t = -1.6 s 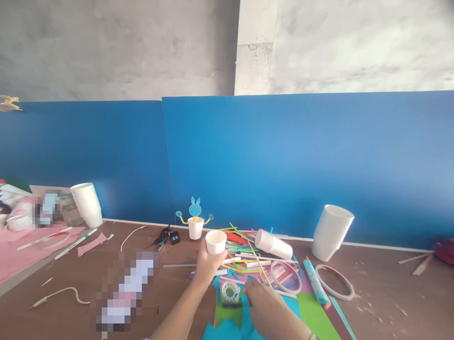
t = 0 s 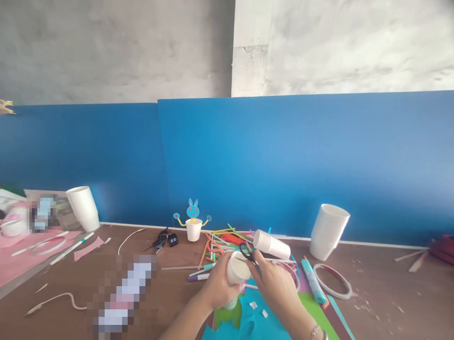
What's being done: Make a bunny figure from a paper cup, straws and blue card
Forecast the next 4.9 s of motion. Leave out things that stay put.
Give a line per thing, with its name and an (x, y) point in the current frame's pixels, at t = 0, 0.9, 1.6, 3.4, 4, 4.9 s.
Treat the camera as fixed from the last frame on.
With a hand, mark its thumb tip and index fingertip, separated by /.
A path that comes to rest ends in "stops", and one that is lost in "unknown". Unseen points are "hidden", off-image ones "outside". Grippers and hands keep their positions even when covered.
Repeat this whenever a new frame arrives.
white paper cup: (238, 269) (237, 266) (237, 268) (242, 274) (227, 253) (224, 252)
black-handled scissors: (248, 254) (247, 262) (244, 265) (246, 261) (259, 254) (251, 312)
left hand: (240, 286)/(239, 254) (240, 284)/(239, 253) (239, 286)/(239, 254) (243, 290)/(238, 250) (233, 268)/(224, 239) (233, 262)/(221, 240)
right hand: (249, 261)/(252, 262) (255, 263)/(251, 267) (256, 263)/(251, 269) (254, 259)/(252, 268) (261, 257)/(260, 263) (270, 274)/(266, 274)

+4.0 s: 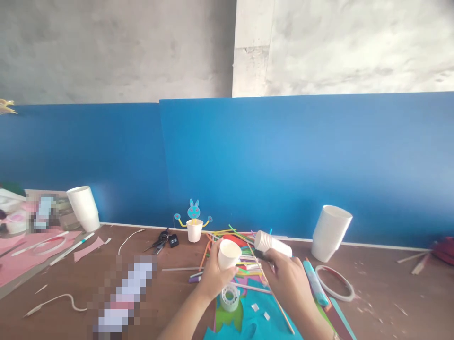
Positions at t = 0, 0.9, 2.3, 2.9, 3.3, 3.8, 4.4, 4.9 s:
white paper cup: (228, 254) (225, 253) (244, 276) (266, 306) (240, 277) (237, 271) (235, 274) (246, 255)
black-handled scissors: (261, 256) (253, 314) stops
pale pink straw: (278, 304) (264, 269) (260, 298) (269, 303) (304, 288) (274, 268) (273, 267) (271, 260)
left hand: (235, 270)/(225, 240) (234, 263)/(222, 241) (239, 284)/(239, 256) outside/(270, 292) (232, 276)/(250, 266) (228, 256)/(248, 259) (230, 252)/(252, 266) (244, 264)/(232, 237)
right hand: (263, 258)/(262, 265) (272, 276)/(268, 276) (249, 276)/(250, 269) (264, 247)/(269, 264) (284, 241)/(281, 248) (256, 265)/(252, 268) (256, 270)/(252, 270) (257, 262)/(262, 270)

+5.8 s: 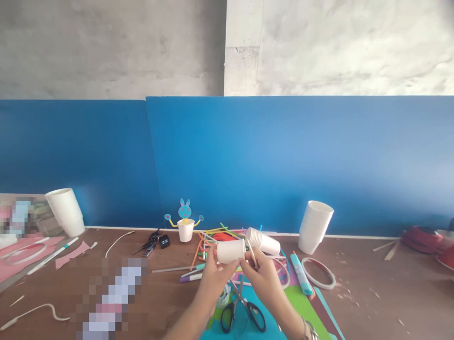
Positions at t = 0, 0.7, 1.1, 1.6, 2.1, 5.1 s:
white paper cup: (231, 251) (230, 251) (231, 251) (234, 253) (215, 255) hidden
black-handled scissors: (242, 308) (242, 308) (242, 308) (242, 308) (242, 308) (214, 292)
pale pink straw: (255, 263) (256, 269) (257, 266) (258, 262) (273, 277) (289, 297)
left hand: (236, 257)/(221, 242) (237, 259)/(231, 246) (233, 258)/(228, 245) (233, 266)/(222, 237) (226, 254)/(217, 244) unknown
right hand: (241, 258)/(243, 265) (239, 260)/(245, 269) (240, 259)/(244, 267) (243, 259)/(248, 267) (254, 260)/(252, 264) (226, 285)/(216, 267)

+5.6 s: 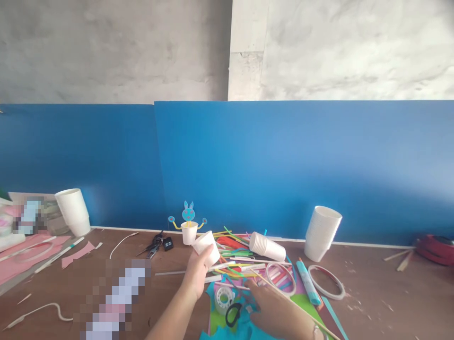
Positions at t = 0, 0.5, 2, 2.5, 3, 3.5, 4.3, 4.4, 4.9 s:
white paper cup: (206, 248) (220, 255) (230, 269) (229, 269) (230, 270) (234, 278) (234, 275) (229, 261) (233, 264)
black-handled scissors: (238, 311) (252, 314) stops
pale pink straw: (297, 306) (275, 282) (268, 298) (275, 290) (270, 297) (278, 305) (270, 306) (257, 282) (257, 241)
left hand: (212, 244)/(208, 238) (226, 264)/(218, 243) (231, 275)/(228, 252) (230, 274)/(227, 252) (232, 276)/(228, 253) (235, 279)/(236, 263) (238, 282)/(235, 261) (228, 273)/(228, 251) (240, 261)/(237, 250)
right hand: (260, 307)/(247, 286) (279, 283)/(275, 287) (241, 276)/(235, 278) (246, 272)/(241, 275) (244, 277)/(236, 277) (241, 277)/(236, 278) (242, 272)/(240, 268) (250, 275)/(239, 263) (260, 253)/(255, 245)

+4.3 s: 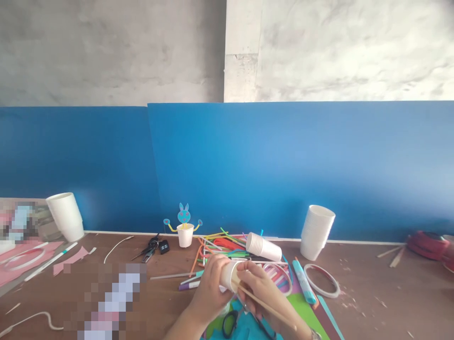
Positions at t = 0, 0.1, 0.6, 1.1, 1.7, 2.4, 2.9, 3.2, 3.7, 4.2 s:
white paper cup: (230, 276) (225, 262) (229, 266) (169, 234) (213, 244) (243, 270) (243, 270) (243, 270) (241, 271) (236, 280)
pale pink straw: (265, 306) (252, 282) (251, 241) (223, 265) (273, 220) (244, 230) (243, 232) (242, 231) (242, 231) (234, 234)
left hand: (234, 283)/(231, 262) (224, 274)/(224, 252) (235, 262)/(232, 251) (176, 231)/(175, 227) (219, 259)/(209, 230) (228, 257)/(236, 257) (229, 259)/(235, 259) (229, 259)/(235, 260) (231, 263)/(235, 263) (231, 274)/(235, 269)
right hand: (238, 273)/(236, 269) (245, 276)/(235, 264) (255, 253)/(250, 245) (245, 291)/(246, 307) (265, 242)/(255, 246) (253, 266)/(243, 250) (252, 268)/(243, 255) (253, 269)/(243, 254) (251, 271)/(241, 266) (246, 277)/(234, 268)

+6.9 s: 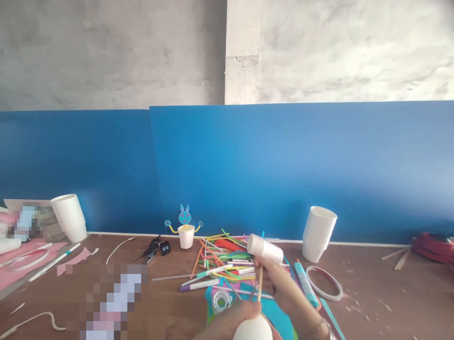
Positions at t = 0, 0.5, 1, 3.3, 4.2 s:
white paper cup: (253, 329) (221, 270) (228, 280) (222, 263) (219, 257)
pale pink straw: (260, 285) (271, 302) hidden (242, 270) (235, 267)
left hand: (248, 286)/(267, 306) (218, 257)/(222, 257) (225, 256)/(230, 264) (222, 258)/(233, 259) (216, 252)/(237, 257)
right hand: (257, 252)/(258, 272) (263, 269)/(266, 273) (231, 296)/(223, 259) (234, 275)/(235, 283) (228, 278)/(228, 288)

